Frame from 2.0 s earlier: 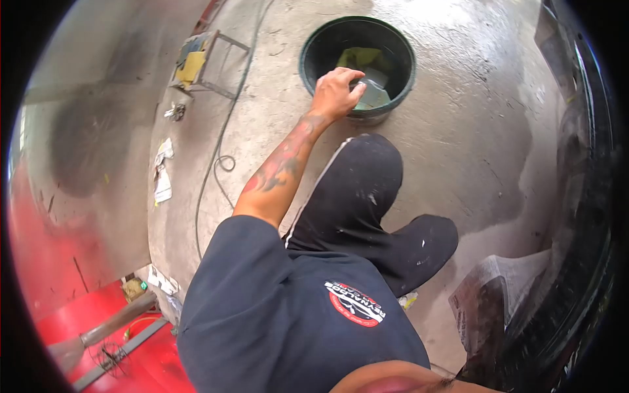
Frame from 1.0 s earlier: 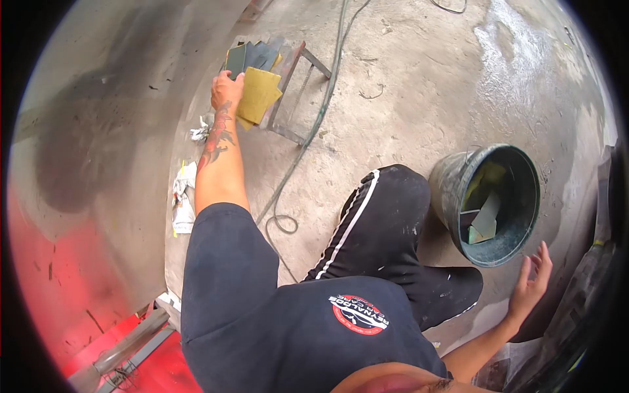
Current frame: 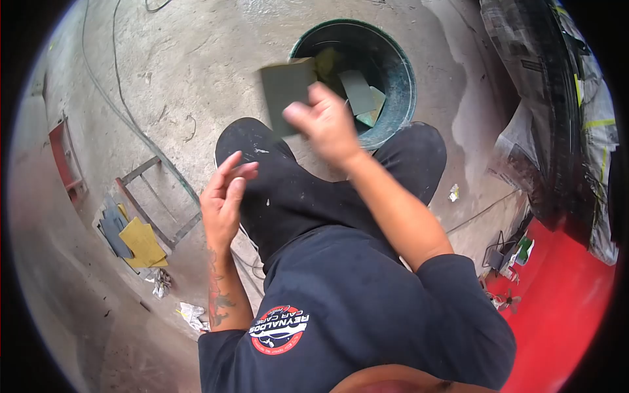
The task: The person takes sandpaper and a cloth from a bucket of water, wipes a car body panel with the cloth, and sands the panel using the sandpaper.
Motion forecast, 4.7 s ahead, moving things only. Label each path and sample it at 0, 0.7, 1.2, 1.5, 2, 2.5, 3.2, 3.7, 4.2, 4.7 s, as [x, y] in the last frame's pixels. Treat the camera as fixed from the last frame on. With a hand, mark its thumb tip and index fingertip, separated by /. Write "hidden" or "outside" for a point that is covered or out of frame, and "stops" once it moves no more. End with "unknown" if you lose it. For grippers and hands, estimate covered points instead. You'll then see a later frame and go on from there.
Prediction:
dark grey sandpaper sheet: hidden hidden hidden hidden hidden [111, 219] [111, 219] [111, 219] [105, 216] [183, 89]
grey-green folded sandpaper: [287, 93] [350, 81] [346, 82] hidden hidden hidden hidden hidden hidden hidden
blue-grey sandpaper with yellow back: [115, 234] [115, 234] [111, 237] [103, 252] [111, 240] [113, 245] [100, 259] [121, 247] stops
left hand: [233, 175]/[235, 156] [128, 247]/[120, 245] [126, 250]/[119, 248] [115, 262]/[109, 261] [123, 246]/[113, 249] [168, 233]/[142, 244] [112, 279]/[107, 277] [134, 262]/[124, 263] [115, 213]/[111, 215] [145, 124]/[142, 112]
right hand: [289, 111]/[287, 96] [353, 86]/[358, 84] [349, 86]/[354, 79] [350, 83]/[354, 76] [356, 85]/[356, 79] [354, 84]/[354, 76] [351, 82]/[350, 73] [348, 80]/[349, 73] [360, 71]/[359, 58] [315, 66]/[299, 36]

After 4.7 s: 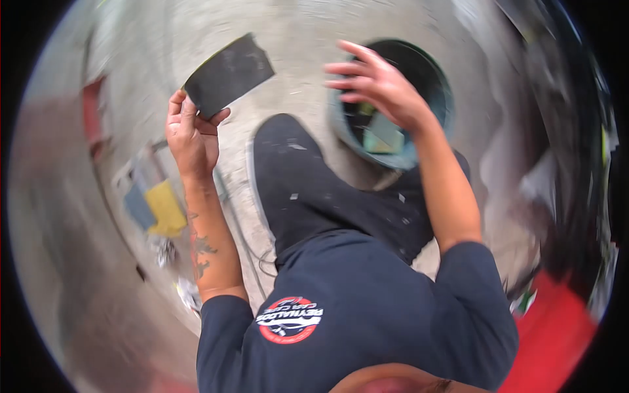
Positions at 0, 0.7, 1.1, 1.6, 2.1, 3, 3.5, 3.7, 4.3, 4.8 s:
green cloth: hidden hidden [381, 82] [588, 87] [587, 213] [596, 125] [587, 211] [582, 250] [592, 114] hidden
dark grey sandpaper sheet: [229, 76] hidden hidden [510, 209] [456, 339] [478, 343] [503, 337] [505, 339] [507, 335] [554, 271]
left hand: [189, 98]/[188, 88] [348, 111]/[347, 104] [383, 75]/[380, 75] unknown
right hand: [351, 77]/[341, 48] [374, 105]/[370, 104] [380, 89]/[377, 89] [507, 213]/[507, 210] [457, 339]/[454, 341] [477, 347]/[472, 349] [500, 343]/[497, 345] [502, 344]/[500, 344] [506, 340]/[503, 339] [558, 275]/[552, 276]

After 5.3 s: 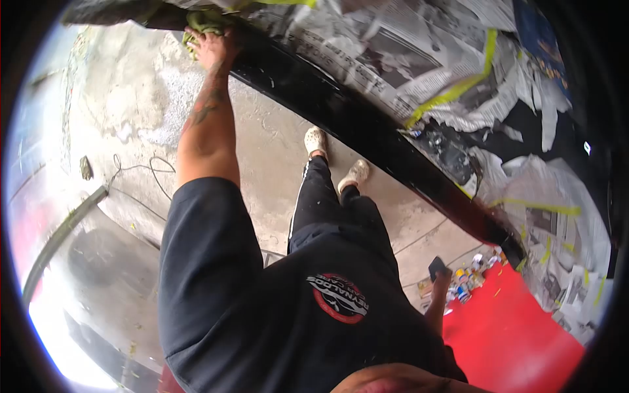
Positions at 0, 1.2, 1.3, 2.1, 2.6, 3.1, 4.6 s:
green cloth: [204, 28] [474, 263] [479, 261] [435, 196] [430, 190] [450, 215] [240, 53]
dark grey sandpaper sheet: [437, 268] [464, 247] [483, 246] [470, 220] [454, 210] hidden [361, 134]
left hand: [228, 35]/[208, 30] [472, 261]/[479, 257] [477, 260]/[483, 255] [417, 204]/[446, 193] [420, 193]/[436, 186] [448, 213]/[455, 207] [264, 80]/[241, 46]
right hand: [436, 273]/[442, 269] [466, 251]/[465, 244] [480, 246]/[486, 243] [457, 218]/[471, 216] [439, 216]/[455, 208] [417, 196]/[432, 188] [336, 125]/[363, 120]

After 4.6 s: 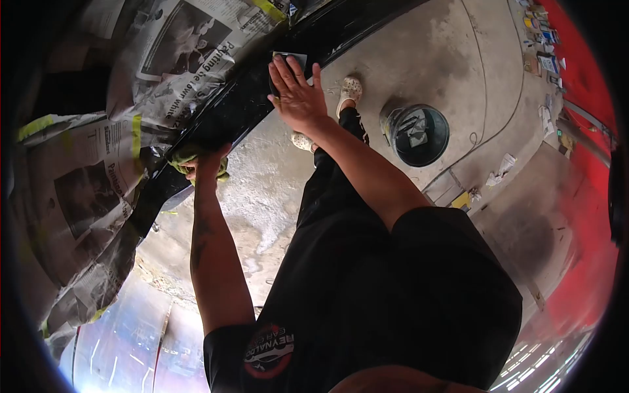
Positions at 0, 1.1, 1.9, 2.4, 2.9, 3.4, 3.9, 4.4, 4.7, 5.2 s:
green cloth: [197, 160] [197, 161] [194, 161] [235, 112] [193, 190] [232, 238] [210, 204] [209, 146] stops
dark grey sandpaper sheet: [288, 69] [304, 62] [364, 22] [298, 66] [281, 81] [326, 57] [363, 36] [293, 84] [328, 49] hidden
left hand: [225, 144]/[193, 157] [225, 148]/[204, 154] [217, 153]/[181, 167] [231, 124]/[222, 112] [199, 195]/[187, 189] [233, 238]/[228, 229] [213, 209]/[203, 204] [230, 147]/[201, 139] [230, 148]/[200, 141] [232, 153]/[199, 143]
right hand: [271, 94]/[272, 64] [286, 93]/[287, 61] [342, 38]/[351, 12] [296, 92]/[284, 67] [281, 108]/[267, 84] [317, 82]/[317, 52] [356, 57]/[356, 27] [292, 109]/[279, 85] [334, 76]/[315, 52] unknown

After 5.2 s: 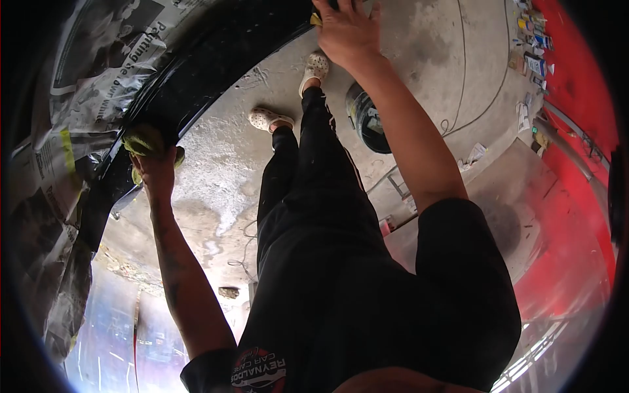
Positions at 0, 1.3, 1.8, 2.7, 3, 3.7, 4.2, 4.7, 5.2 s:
green cloth: [147, 145] [153, 151] [193, 232] [116, 181] [149, 219] [209, 251] [213, 256] [207, 255] [213, 255]
dark grey sandpaper sheet: hidden [232, 67] [126, 183] [174, 116] [123, 183] [132, 158] [130, 164] [128, 158] [127, 164]
left hand: [174, 149]/[140, 140] [154, 161]/[143, 157] [196, 240]/[190, 233] [124, 183]/[114, 182] [155, 217]/[150, 221] [214, 254]/[212, 255] [219, 259]/[215, 258] [213, 257]/[210, 256] [218, 260]/[215, 258]

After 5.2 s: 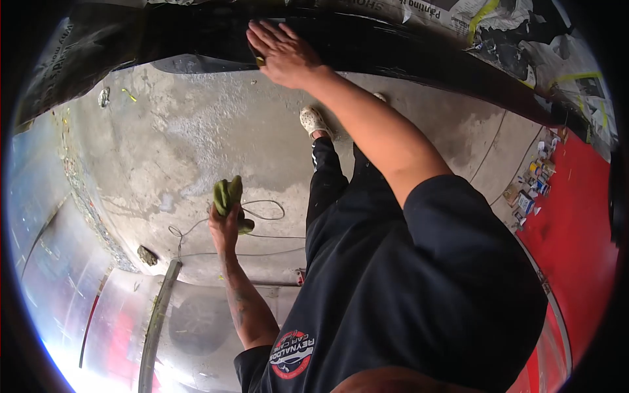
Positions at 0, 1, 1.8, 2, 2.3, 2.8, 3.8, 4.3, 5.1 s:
green cloth: [229, 198] [258, 252] [238, 232] [248, 245] [245, 235] [244, 233] [226, 235] [209, 248] [109, 173]
dark grey sandpaper sheet: [266, 35] [310, 56] [282, 60] [269, 60] [276, 63] [267, 65] [321, 50] [435, 84] [286, 108]
left hand: [235, 207]/[227, 204] [262, 254]/[256, 248] [244, 237]/[238, 233] [252, 246]/[247, 242] [251, 239]/[247, 233] [250, 238]/[244, 233] [234, 240]/[228, 234] [209, 246]/[205, 241] [109, 175]/[109, 166]
right hand: [265, 62]/[259, 30] [296, 85]/[291, 49] [284, 94]/[270, 61] [266, 91]/[250, 59] [278, 98]/[262, 66] [262, 97]/[251, 63] [316, 76]/[303, 41] [443, 95]/[446, 86] [263, 110]/[292, 95]

